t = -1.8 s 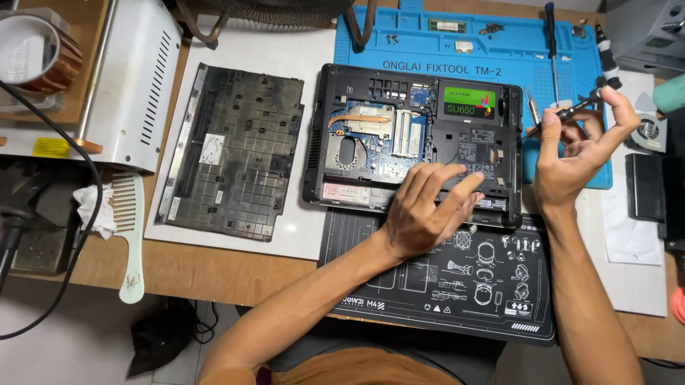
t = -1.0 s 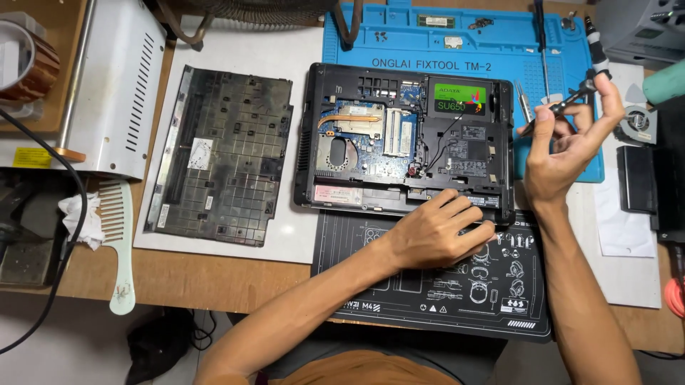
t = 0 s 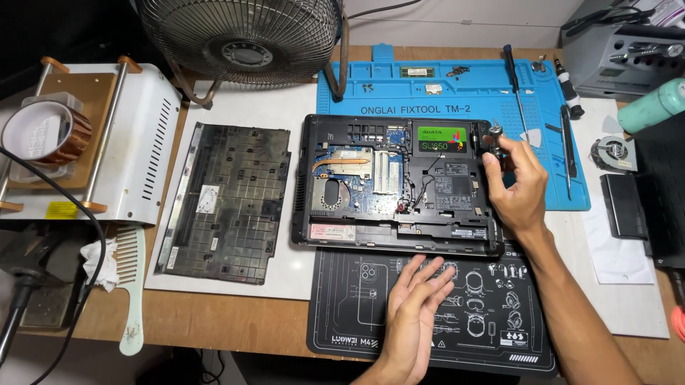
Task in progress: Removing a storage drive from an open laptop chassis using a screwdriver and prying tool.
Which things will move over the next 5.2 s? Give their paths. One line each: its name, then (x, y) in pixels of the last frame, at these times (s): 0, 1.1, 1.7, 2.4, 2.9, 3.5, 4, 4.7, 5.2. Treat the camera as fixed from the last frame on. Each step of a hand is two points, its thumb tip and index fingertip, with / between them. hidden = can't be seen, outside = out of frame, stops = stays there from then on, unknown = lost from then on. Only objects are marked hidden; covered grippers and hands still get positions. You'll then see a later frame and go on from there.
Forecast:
black laptop with exposed internals: (398, 185) (401, 178) (395, 178) (406, 248) (411, 256) (413, 247) (421, 210) (430, 174) (422, 170)
black precision screwdriver with silver cap: (497, 145) (512, 135) (542, 143) (496, 173) (504, 239) (486, 313) (477, 298) (443, 266) (428, 272)
left hand: (433, 279)/(422, 254) (414, 241)/(401, 244) (396, 233)/(389, 238) (367, 294)/(358, 293) (319, 250)/(328, 229) (391, 159)/(372, 163) (420, 129)/(398, 128) (427, 105)/(415, 108) (425, 102)/(416, 104)
right hand: (490, 155)/(493, 144) (505, 146)/(500, 133) (526, 149)/(523, 147) (492, 166)/(460, 178) (490, 240)/(473, 242) (461, 312)/(446, 286) (451, 288)/(438, 274) (420, 259)/(426, 256) (410, 259)/(416, 247)

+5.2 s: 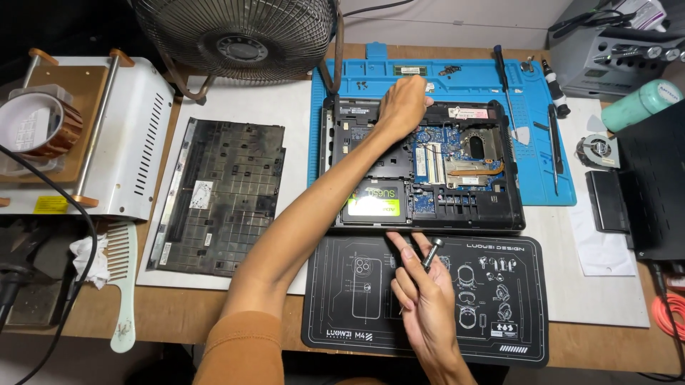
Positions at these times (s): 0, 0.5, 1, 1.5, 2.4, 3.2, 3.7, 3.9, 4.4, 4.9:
black precision screwdriver with silver cap: (426, 263) (427, 261) (431, 265) (436, 230) (438, 161) (426, 163) (421, 167) stops
left hand: (421, 98)/(413, 100) (424, 103)/(414, 113) (401, 107)/(400, 101) (396, 107)/(396, 102) (395, 111)/(397, 103) (443, 121)/(439, 127) (444, 155)/(432, 147) (449, 161)/(438, 155) (443, 160)/(434, 155) (443, 158)/(432, 156)
right hand: (408, 251)/(414, 239) (409, 248)/(412, 232) (412, 256)/(415, 228) (440, 231)/(414, 209) (423, 172)/(426, 153) (410, 173)/(429, 158) (400, 175)/(418, 160) (399, 177)/(424, 160) (400, 173)/(413, 159) (409, 173)/(422, 158)

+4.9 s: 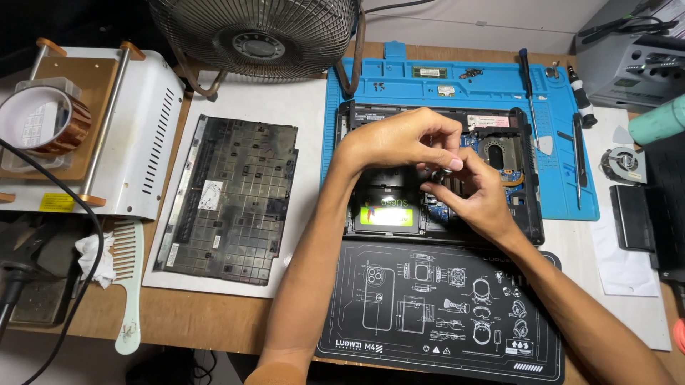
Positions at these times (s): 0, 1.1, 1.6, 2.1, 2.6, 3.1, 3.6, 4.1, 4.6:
black precision screwdriver with silver cap: (437, 178) (506, 173) (459, 151) (450, 92) (431, 155) (432, 160) stops
left hand: (464, 173)/(453, 169) (451, 165)/(443, 161) (451, 168)/(443, 164) (444, 167)/(436, 163) stops
right hand: (425, 185)/(440, 169) (498, 161)/(518, 144) (442, 168)/(437, 135) (433, 110)/(438, 117) (428, 139)/(443, 148) (430, 145)/(445, 146) (435, 143)/(445, 148) (431, 147)/(443, 144) (430, 140)/(442, 142)

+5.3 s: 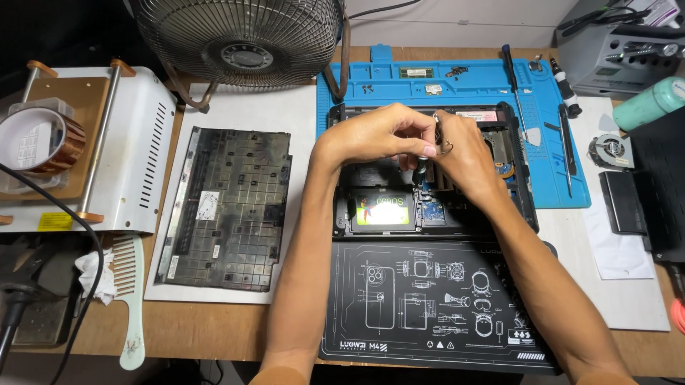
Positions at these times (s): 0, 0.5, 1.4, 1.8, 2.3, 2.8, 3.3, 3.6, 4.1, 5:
left hand: (437, 157)/(431, 161) (438, 157)/(430, 162) (440, 152)/(428, 148) (429, 158)/(430, 152) (416, 158)/(405, 150) (402, 195)/(395, 191) (402, 195)/(397, 191) (401, 196)/(399, 192) stops
right hand: (422, 146)/(432, 140) (427, 151)/(434, 131) (436, 177)/(445, 150) (422, 168)/(422, 124) (440, 164)/(437, 177) (424, 173)/(426, 169) (426, 191)/(423, 168) (426, 190)/(418, 168) (426, 184)/(418, 160) (431, 190)/(416, 163)

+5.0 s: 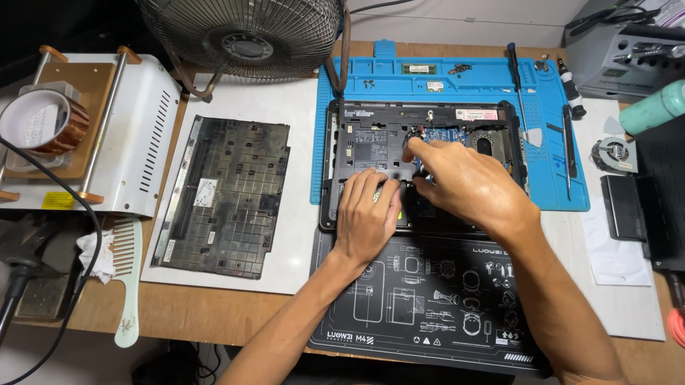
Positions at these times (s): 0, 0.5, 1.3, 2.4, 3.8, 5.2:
black precision screwdriver with silver cap: (415, 165) (417, 165) (425, 170) (435, 165) (475, 154) (343, 208)
left hand: (396, 189)/(396, 186) (396, 189)/(395, 185) (402, 191)/(395, 183) (395, 183)/(394, 182) (345, 92)/(348, 84) (337, 111)/(334, 103)
right hand: (422, 184)/(409, 156) (423, 182)/(408, 153) (431, 183)/(408, 150) (428, 181)/(425, 167) (462, 168)/(458, 153) (347, 218)/(342, 203)

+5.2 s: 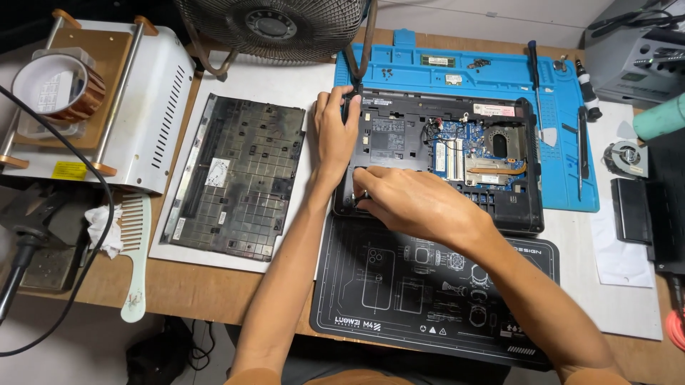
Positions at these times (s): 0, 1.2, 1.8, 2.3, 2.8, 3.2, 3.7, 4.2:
black precision screwdriver with silver cap: (362, 195) (344, 187) (341, 188) hidden hidden hidden hidden hidden
right hand: (366, 205)/(361, 189) (353, 192)/(350, 179) (347, 192)/(348, 182) (348, 193)/(347, 183) (350, 200)/(341, 185) (347, 197)/(348, 183) (354, 195)/(351, 185) (354, 195)/(348, 185)

